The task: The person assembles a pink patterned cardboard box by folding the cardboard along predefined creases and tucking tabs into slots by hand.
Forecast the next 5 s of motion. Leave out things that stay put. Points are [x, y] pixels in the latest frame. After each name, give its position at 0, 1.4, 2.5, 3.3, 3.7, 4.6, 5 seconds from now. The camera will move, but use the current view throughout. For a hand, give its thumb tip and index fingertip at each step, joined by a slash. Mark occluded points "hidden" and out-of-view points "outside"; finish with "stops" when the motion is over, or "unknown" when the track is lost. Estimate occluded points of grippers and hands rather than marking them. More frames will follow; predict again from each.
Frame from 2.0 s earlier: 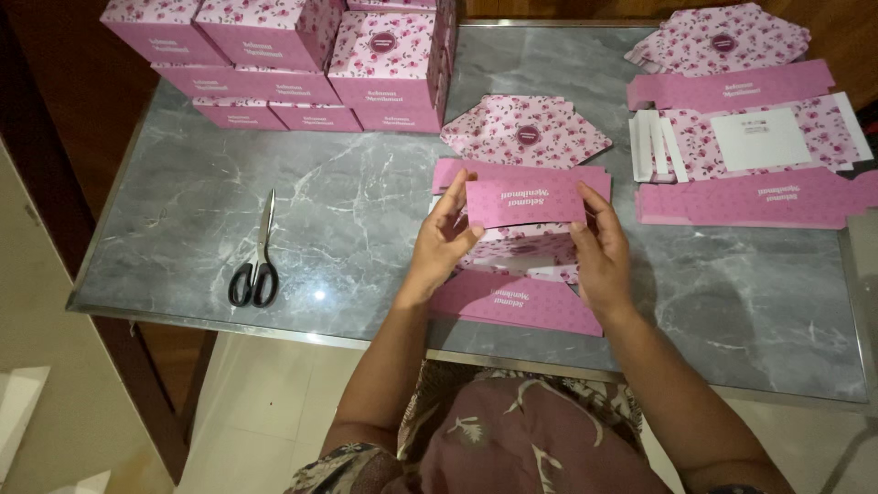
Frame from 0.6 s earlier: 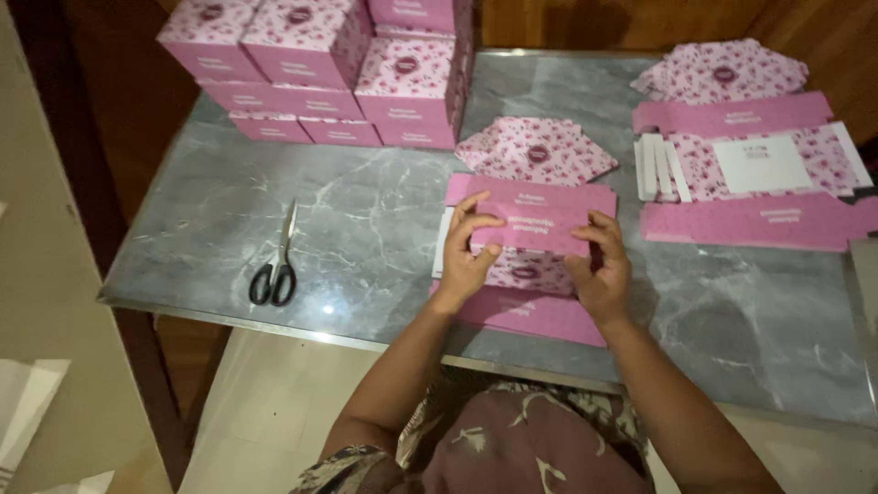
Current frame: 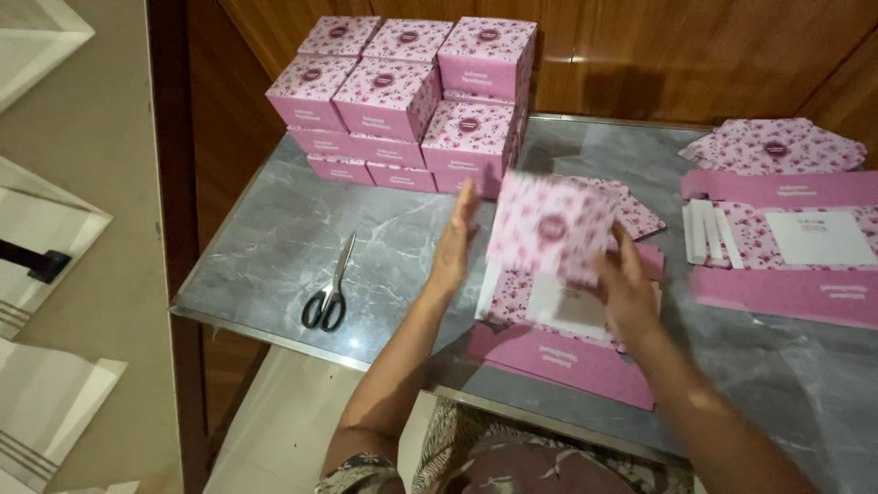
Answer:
assembled pink floral box: [553, 231] [473, 100] [462, 103] stops
pink box blank with brown inside: [569, 292] [569, 292] [616, 299] [614, 310] [615, 312] [659, 312] [632, 321]
left hand: [452, 219]/[464, 185] [469, 194]/[437, 161] [562, 277]/[559, 238] [485, 299]/[472, 270] [477, 296]/[464, 268] [608, 304]/[599, 254] [577, 340]/[591, 296]
right hand: [594, 256]/[608, 226] [494, 134]/[521, 100] [618, 293]/[631, 259] [521, 420]/[516, 362] [537, 387]/[532, 372] [717, 375]/[718, 352] [752, 323]/[773, 294]

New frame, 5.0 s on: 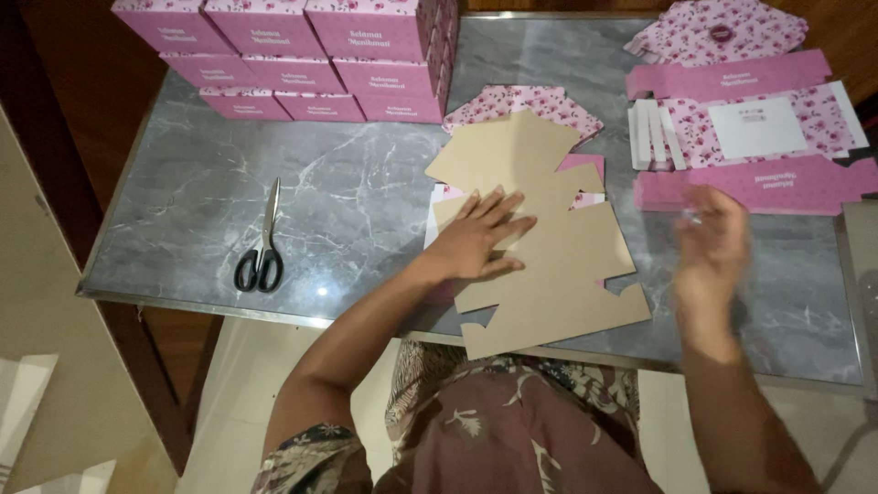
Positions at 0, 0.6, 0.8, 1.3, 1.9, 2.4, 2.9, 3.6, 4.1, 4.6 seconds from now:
left hand: [519, 267]/[530, 221] [461, 169]/[445, 131] [532, 194]/[514, 150] [539, 177]/[526, 133] [535, 175]/[526, 134] [535, 177]/[531, 134] [518, 156]/[517, 125] [526, 177]/[521, 133] [538, 166]/[527, 112] [542, 180]/[527, 127]
right hand: [683, 225]/[703, 193] [550, 161]/[567, 125] [553, 153]/[568, 122] [584, 117]/[570, 110] [609, 117]/[568, 111] [519, 148]/[554, 107] [490, 156]/[523, 121] [498, 117]/[522, 98] [607, 175]/[618, 145] [572, 198]/[578, 177]

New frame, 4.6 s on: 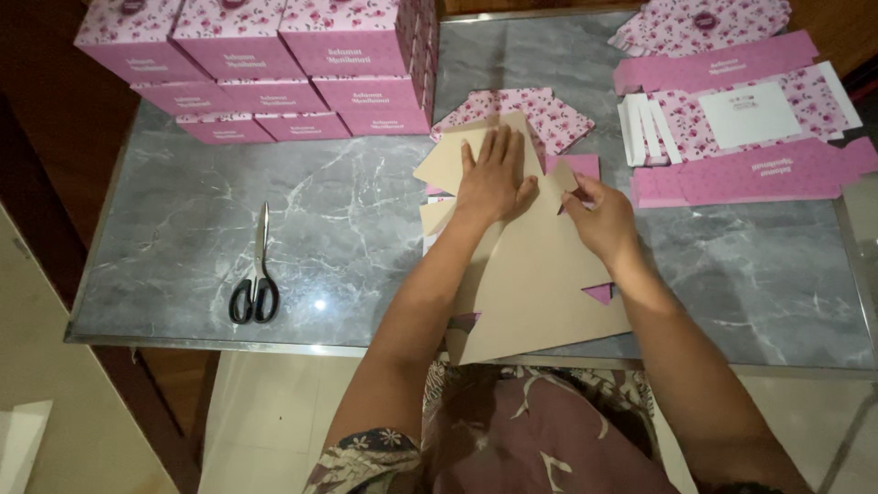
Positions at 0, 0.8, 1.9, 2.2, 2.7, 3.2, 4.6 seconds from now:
pink box blank with brown inside: [525, 243] [530, 246] [510, 258] [519, 259] [508, 249] [515, 226] [501, 224]
left hand: [532, 181]/[514, 129] [533, 184]/[517, 145] [488, 182]/[487, 152] [491, 175]/[487, 148] [542, 295]/[530, 241] [559, 281]/[538, 225] [489, 247]/[501, 224]
right hand: [565, 198]/[568, 176] [609, 186]/[581, 173] [502, 263]/[514, 208] [562, 200]/[548, 182] [674, 267]/[644, 249] [613, 315]/[625, 280] [504, 342]/[521, 287]

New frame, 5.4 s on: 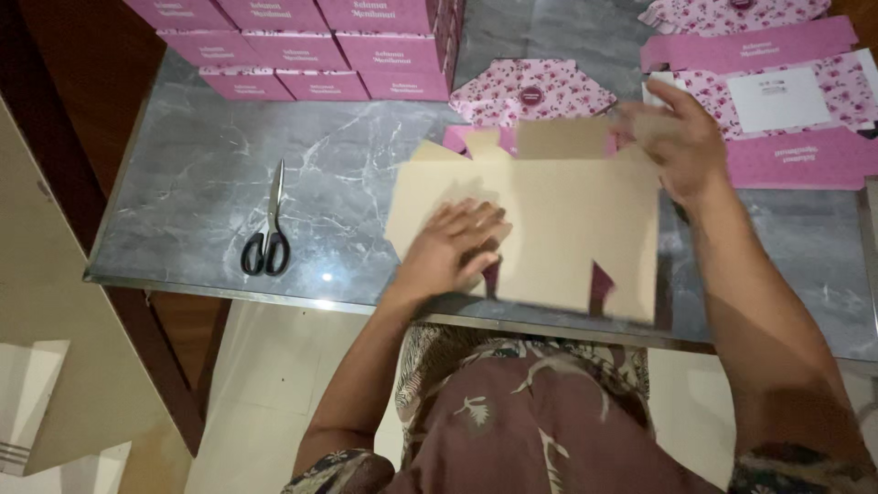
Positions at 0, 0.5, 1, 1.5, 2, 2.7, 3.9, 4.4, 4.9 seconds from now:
pink box blank with brown inside: [528, 220] [501, 205] [495, 213] [495, 213] [498, 218] [498, 216] [509, 213] [507, 212] [507, 205]
left hand: [495, 259]/[502, 222] [500, 299]/[501, 227] [516, 315]/[530, 258] [526, 291]/[528, 264] [574, 278]/[556, 253] [554, 283]/[565, 244] [503, 279]/[510, 260] [512, 249]/[503, 191] [495, 296]/[496, 230]
right hand: [646, 140]/[653, 80] [596, 282]/[587, 224] [599, 305]/[587, 276] [600, 281]/[598, 265] [600, 258]/[610, 250] [616, 260]/[625, 254] [575, 291]/[564, 266] [564, 250]/[567, 214] [570, 254]/[569, 221]

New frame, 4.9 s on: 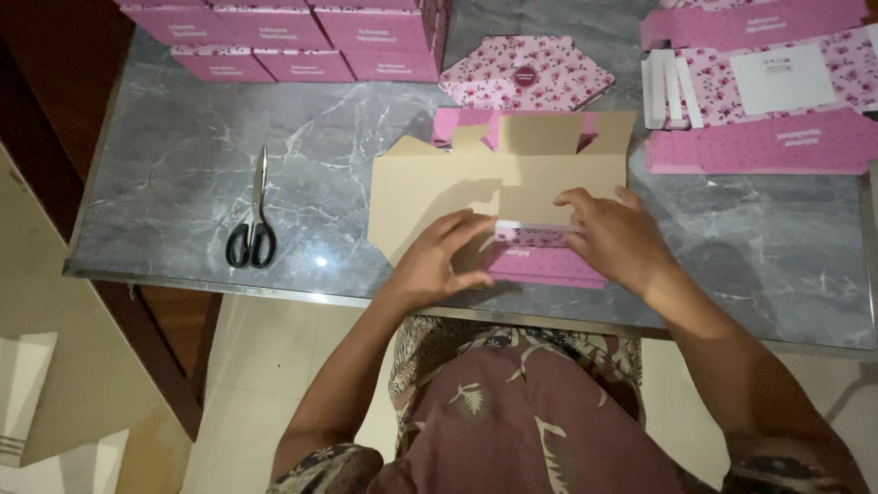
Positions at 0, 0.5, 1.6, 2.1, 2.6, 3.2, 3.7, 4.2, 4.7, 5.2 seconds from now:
pink box blank with brown inside: [501, 192] [538, 187] [539, 180] [527, 171] [529, 167] [533, 153] [522, 162] [575, 124] [550, 139] [543, 132]
left hand: [490, 287]/[490, 219] [481, 254]/[493, 235] [492, 217]/[482, 191] [464, 269]/[459, 217] [479, 273]/[476, 224] [485, 220]/[502, 207] [420, 229]/[444, 204] [463, 217]/[486, 205] [474, 233]/[476, 210] [472, 229]/[474, 214]
right hand: [566, 242]/[566, 208] [590, 244]/[586, 216] [525, 227]/[537, 225] [524, 227]/[529, 212] [542, 213]/[544, 206] [578, 231]/[575, 244] [614, 215]/[684, 171] [695, 170]/[705, 135] [514, 231]/[505, 208] [506, 211]/[509, 205]

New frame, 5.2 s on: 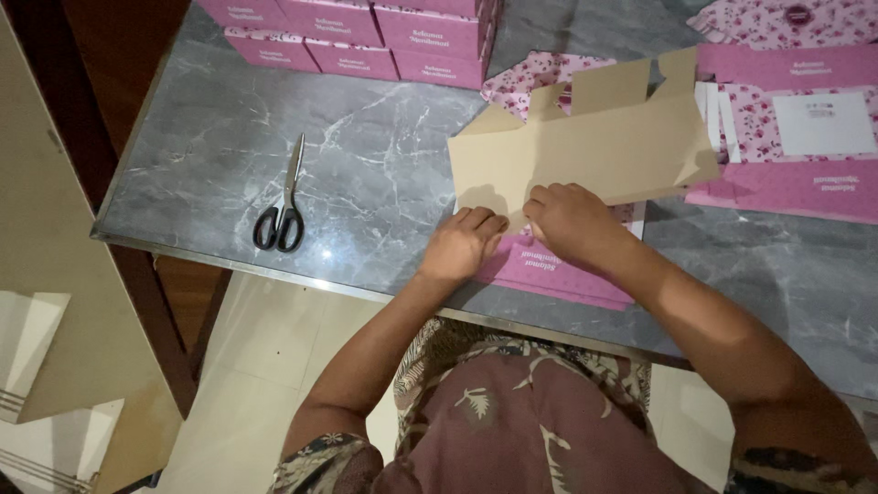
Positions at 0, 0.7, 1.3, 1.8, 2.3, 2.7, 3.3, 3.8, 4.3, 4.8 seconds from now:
pink box blank with brown inside: [582, 151] [581, 144] [556, 149] [554, 120] [562, 132] [575, 131] [579, 125] [578, 123] [569, 174] [563, 166]
left hand: [497, 240]/[501, 225] [493, 210]/[483, 187] [425, 215]/[453, 196] [481, 219]/[503, 208] [519, 253]/[536, 239] [519, 246]/[527, 234] [525, 219]/[520, 206] [536, 227]/[526, 209] [496, 225]/[513, 209] [492, 221]/[498, 222]
right hand: [535, 226]/[539, 220] [533, 202]/[545, 196] [547, 240]/[540, 230] [628, 187]/[596, 166] [575, 252]/[580, 245] [575, 249]/[578, 244] [580, 235]/[589, 231] [557, 241]/[571, 231] [604, 294]/[599, 286] [607, 259]/[604, 260]

